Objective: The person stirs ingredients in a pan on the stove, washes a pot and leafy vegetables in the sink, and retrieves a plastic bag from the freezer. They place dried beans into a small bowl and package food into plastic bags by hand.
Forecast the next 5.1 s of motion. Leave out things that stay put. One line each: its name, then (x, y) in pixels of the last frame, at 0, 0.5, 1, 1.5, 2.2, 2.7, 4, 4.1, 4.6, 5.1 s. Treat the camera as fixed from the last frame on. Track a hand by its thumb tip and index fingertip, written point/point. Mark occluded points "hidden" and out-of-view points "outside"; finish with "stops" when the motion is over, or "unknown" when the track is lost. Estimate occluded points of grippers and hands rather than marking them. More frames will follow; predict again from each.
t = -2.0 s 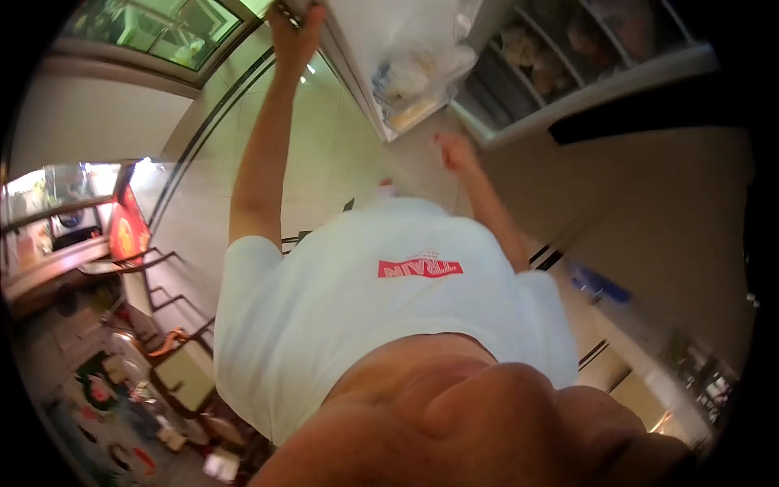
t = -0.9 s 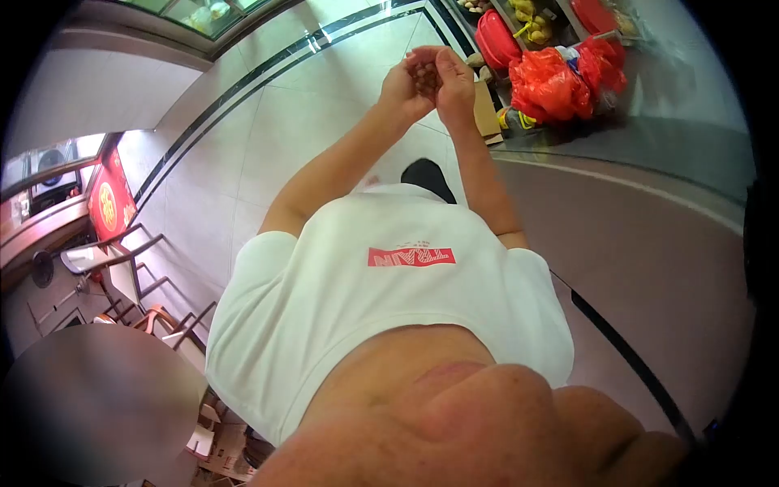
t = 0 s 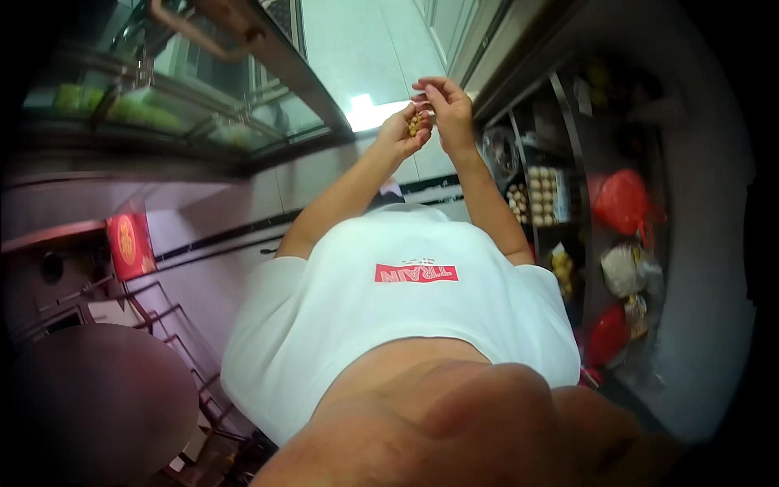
handful of dried beans: (416, 123) outside outside outside outside outside outside outside outside outside
left hand: (414, 101)/(422, 106) outside outside outside outside outside outside outside outside outside
right hand: (430, 86)/(422, 81) outside outside outside outside outside outside outside outside outside

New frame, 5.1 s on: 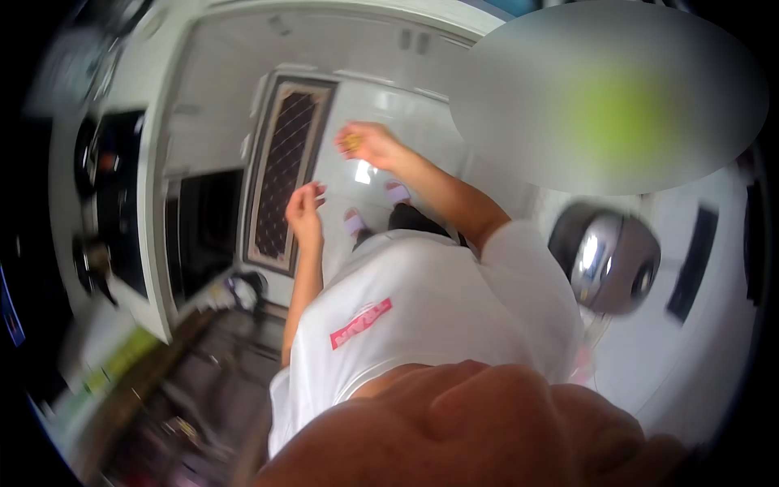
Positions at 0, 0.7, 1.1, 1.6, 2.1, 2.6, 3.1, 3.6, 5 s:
handful of dried beans: (353, 142) (431, 203) (454, 180) (519, 94) (542, 87) (562, 95) (530, 280) hidden hidden
small blue bowl: hidden hidden (500, 3) (500, 3) outside (531, 90) (521, 279) (524, 302) hidden
left hand: (308, 187)/(316, 185) (348, 183)/(354, 185) (387, 121)/(389, 121) (501, 5)/outside outside (515, 62)/(519, 59) (520, 262)/(521, 262) (514, 283)/(525, 291) outside
right hand: (346, 126)/(340, 135) (442, 186)/(431, 191) (466, 164)/(457, 167) (526, 82)/(520, 84) (553, 83)/(546, 81) (576, 91)/(567, 87) (536, 290)/(544, 284) (537, 317)/(543, 315) outside

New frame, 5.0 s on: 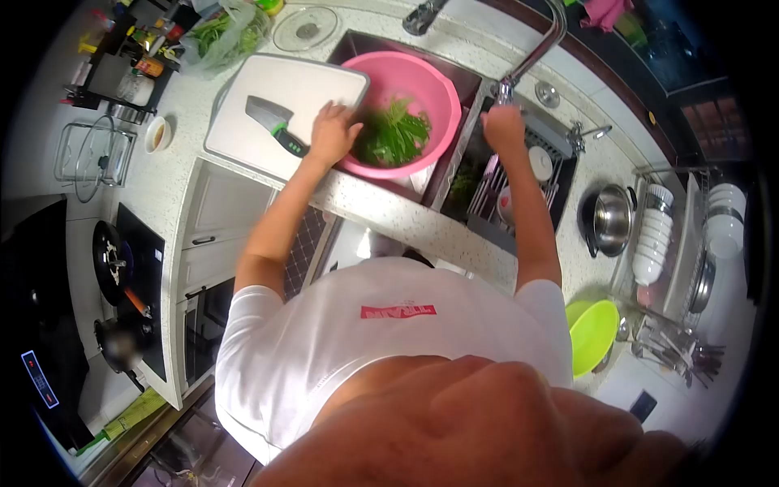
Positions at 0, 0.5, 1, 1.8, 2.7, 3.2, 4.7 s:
chrome faucet handle: (503, 103) (503, 97) (485, 111) hidden hidden hidden hidden
left hand: (359, 124)/(354, 109) (397, 43)/(395, 45) (401, 197)/(394, 182) (305, 428)/(304, 430) (343, 481)/(348, 478) outside outside
right hand: (481, 118)/(493, 120) (434, 56)/(427, 56) (464, 89)/(494, 85) (243, 397)/(235, 388) (302, 470)/(300, 468) (293, 468)/(291, 464) (212, 476)/(212, 474)

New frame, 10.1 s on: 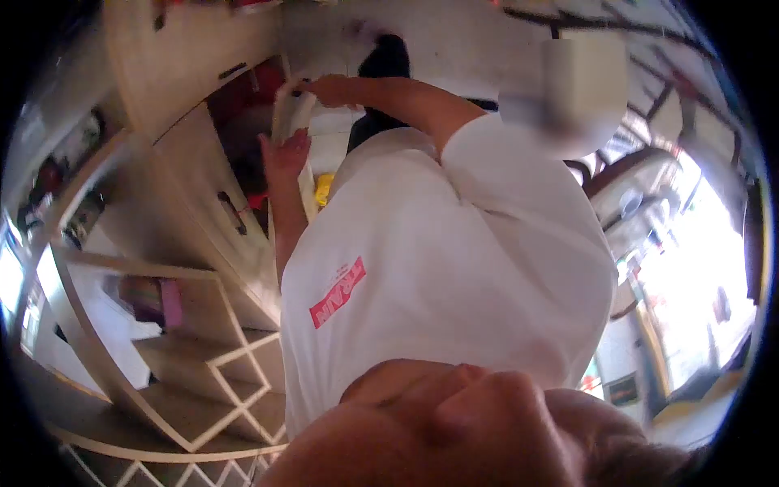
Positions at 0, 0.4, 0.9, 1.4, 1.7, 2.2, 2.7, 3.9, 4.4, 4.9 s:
light wooden cabinet door: (290, 116) (293, 140) (344, 208) (354, 253) (366, 261) (362, 255) (394, 246) (421, 189) (421, 189) (347, 147)
clear plastic bag of food with red print: hidden hidden (263, 136) (263, 136) (263, 136) (268, 144) (297, 176) (482, 128) (470, 131) (356, 93)
left hand: (260, 134)/(299, 130) (296, 137)/(306, 135) (381, 177)/(383, 179) (403, 227)/(402, 232) (408, 235)/(401, 245) (410, 231)/(398, 240) (404, 219)/(406, 216) (498, 109)/(485, 130) (496, 116)/(494, 133) (502, 103)/(500, 103)
right hand: (320, 103)/(295, 87) (356, 65)/(343, 73) (344, 112)/(338, 110) (305, 117)/(296, 119) (267, 157)/(275, 141) (243, 191)/(247, 179) (303, 201)/(302, 192) (492, 122)/(487, 111) (450, 122)/(444, 111) (347, 93)/(338, 91)

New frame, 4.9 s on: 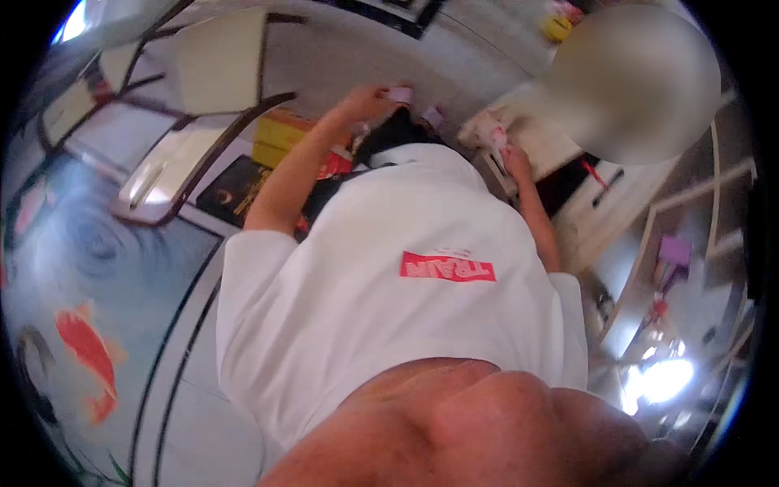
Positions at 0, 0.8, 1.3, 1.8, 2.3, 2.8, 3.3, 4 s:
light wooden cabinet door: (533, 140) (543, 161) (543, 161) (543, 161) (543, 161) (543, 161) (543, 161) hidden
clear plastic bag of food with red print: (493, 136) (511, 165) (505, 131) (459, 87) (454, 108) (442, 104) (440, 83) (531, 82)
left hand: (391, 103)/(387, 93) (325, 84)/(324, 86) (449, 114)/(453, 91) (472, 101)/(473, 94) (440, 117)/(439, 112) (433, 117)/(434, 110) (439, 97)/(439, 91) (530, 89)/(529, 84)
right hand: (499, 149)/(502, 150) (522, 192)/(526, 193) (509, 154)/(511, 156) (566, 154)/(569, 146) (591, 164)/(592, 169) (571, 171)/(575, 165) (510, 125)/(510, 124) (517, 88)/(514, 73)

